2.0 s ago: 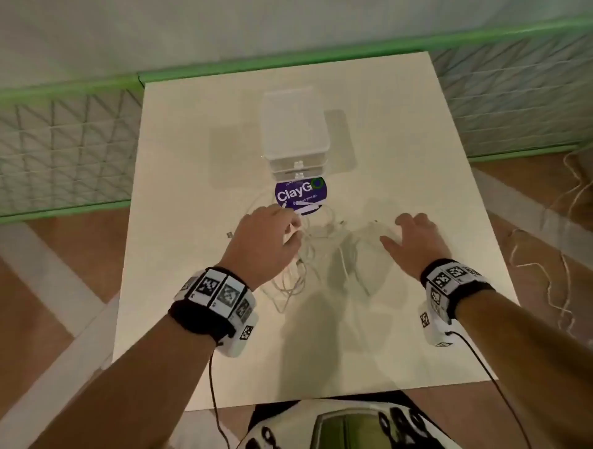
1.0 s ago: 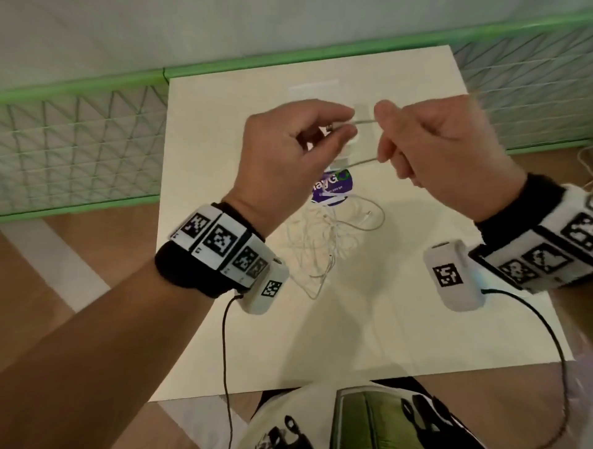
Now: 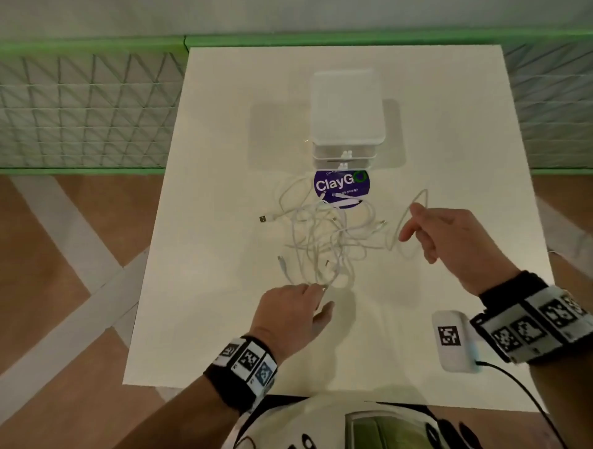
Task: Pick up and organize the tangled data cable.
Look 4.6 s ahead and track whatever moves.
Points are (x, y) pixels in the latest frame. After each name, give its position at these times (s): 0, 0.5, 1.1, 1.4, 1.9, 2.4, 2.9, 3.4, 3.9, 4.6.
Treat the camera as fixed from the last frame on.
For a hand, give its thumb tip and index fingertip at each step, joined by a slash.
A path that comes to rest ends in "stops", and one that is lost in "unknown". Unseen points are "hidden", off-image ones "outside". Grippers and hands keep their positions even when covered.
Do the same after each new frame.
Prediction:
white data cable bundle: (324, 236) (315, 251) (312, 256) (315, 259) (383, 265) (401, 251) (399, 245) (368, 257) (413, 252) (406, 222)
left hand: (330, 308)/(313, 307) (278, 290)/(285, 279) (329, 298)/(322, 308) (341, 328)/(344, 327) (371, 220)/(384, 223) (389, 212)/(376, 216) (419, 209)/(411, 219) (320, 261)/(318, 265) (340, 240)/(336, 236) (264, 244)/(254, 259)
right hand: (413, 204)/(405, 241) (500, 146)/(467, 185) (333, 286)/(339, 330) (367, 303)/(350, 323) (470, 295)/(495, 338) (483, 246)/(475, 282) (425, 213)/(389, 233) (470, 199)/(449, 232) (483, 201)/(485, 247) (492, 155)/(516, 203)

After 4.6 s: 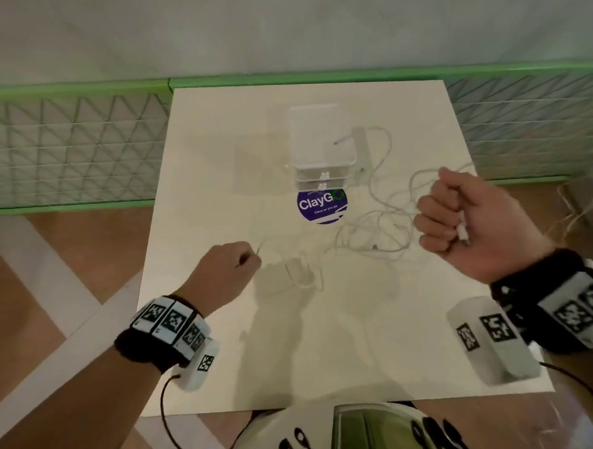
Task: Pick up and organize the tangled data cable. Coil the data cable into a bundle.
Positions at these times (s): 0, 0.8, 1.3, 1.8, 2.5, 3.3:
white data cable bundle: (380, 227) (312, 282) (319, 280) (327, 272) (329, 246) (330, 247)
left hand: (257, 259)/(249, 274) (303, 310)/(295, 268) (300, 292)/(297, 278) (286, 276)/(291, 247) (335, 245)/(329, 271) (314, 262)/(309, 245)
right hand: (439, 169)/(461, 204) (318, 214)/(305, 243) (326, 219)/(309, 237) (335, 224)/(344, 250) (376, 180)/(373, 218) (346, 176)/(346, 214)

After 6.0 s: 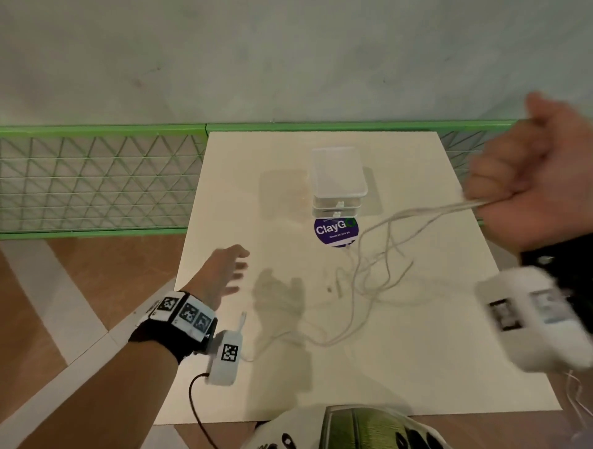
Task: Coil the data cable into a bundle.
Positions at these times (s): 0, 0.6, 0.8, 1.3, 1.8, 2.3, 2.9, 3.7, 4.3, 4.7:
white data cable bundle: hidden (365, 245) (365, 242) (341, 247) (357, 238) (356, 207) (365, 237) (349, 256) (374, 233) (374, 223)

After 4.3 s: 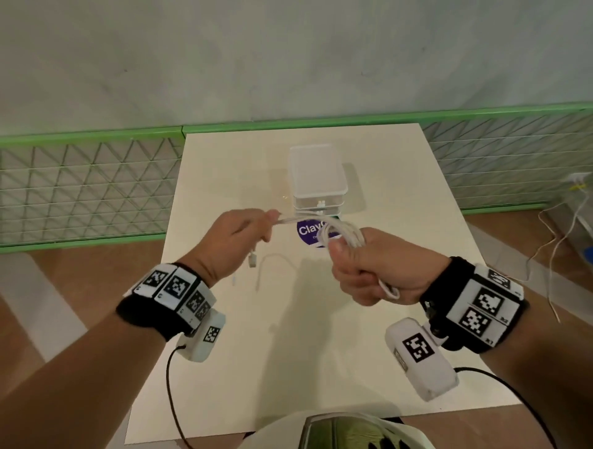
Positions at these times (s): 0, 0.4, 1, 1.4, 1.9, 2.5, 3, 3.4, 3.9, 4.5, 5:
white data cable bundle: (345, 236) (345, 226) (341, 245) (347, 240) (346, 238) (314, 252) (307, 281) (334, 267) (337, 273) (325, 280) (321, 303)
left hand: (272, 212)/(264, 242) (302, 244)/(292, 273) (328, 280)/(316, 298) (309, 299)/(319, 292) (322, 263)/(324, 289) (323, 299)/(316, 304) (300, 311)/(314, 281) (286, 302)/(296, 292) (302, 269)/(304, 270) (291, 253)/(290, 235) (304, 292)/(304, 277)
right hand: (324, 240)/(360, 263) (324, 208)/(346, 234) (318, 230)/(318, 232) (320, 214)/(324, 222) (323, 212)/(332, 226) (289, 270)/(305, 266) (292, 317)/(287, 286) (322, 297)/(331, 287) (308, 291)/(303, 280) (296, 296)/(307, 293) (301, 332)/(307, 320)

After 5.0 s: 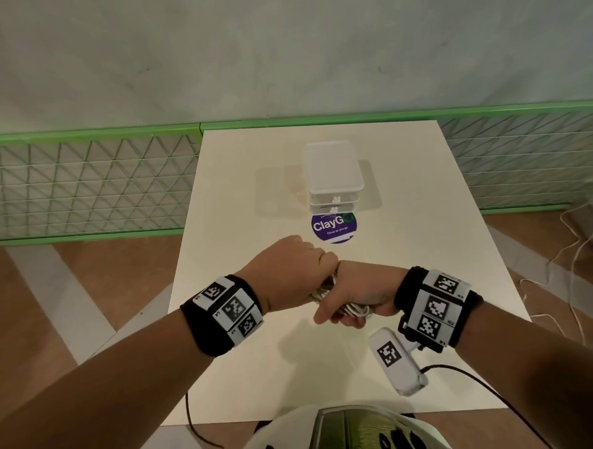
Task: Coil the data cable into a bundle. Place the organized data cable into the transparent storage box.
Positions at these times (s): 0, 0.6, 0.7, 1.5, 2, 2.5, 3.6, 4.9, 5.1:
white data cable bundle: (338, 296) (339, 286) (341, 287) (330, 288) (339, 292) (372, 244) (342, 209) (330, 211) (333, 207)
transparent storage box drawer: (333, 207) (333, 207) (333, 207) (333, 207) (333, 207) (333, 207) (333, 223) (331, 218) (333, 216)
left hand: (320, 285)/(321, 270) (318, 296)/(323, 274) (318, 292)/(319, 275) (296, 290)/(300, 282) (323, 285)/(321, 283) (350, 264)/(350, 225) (345, 251)/(338, 266) (336, 246)/(335, 241) (336, 248)/(333, 241)
right hand: (318, 324)/(324, 312) (317, 312)/(311, 288) (313, 313)/(309, 279) (323, 317)/(328, 292) (333, 299)/(339, 295) (379, 259)/(390, 257) (354, 221)/(359, 219) (326, 221)/(333, 220) (327, 219)/(341, 213)

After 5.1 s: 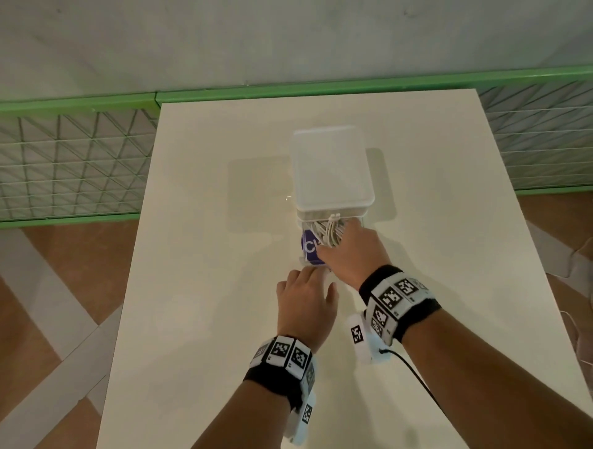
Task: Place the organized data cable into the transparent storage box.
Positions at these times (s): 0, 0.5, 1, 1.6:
transparent storage box drawer: (330, 243) (334, 242) (337, 235) (340, 234)
left hand: (333, 285)/(329, 271) (322, 293)/(322, 268) (314, 281)/(314, 261) (313, 262)/(308, 255)
right hand: (322, 247)/(341, 237) (345, 295)/(332, 256) (360, 270)/(353, 261) (353, 261)/(359, 267)

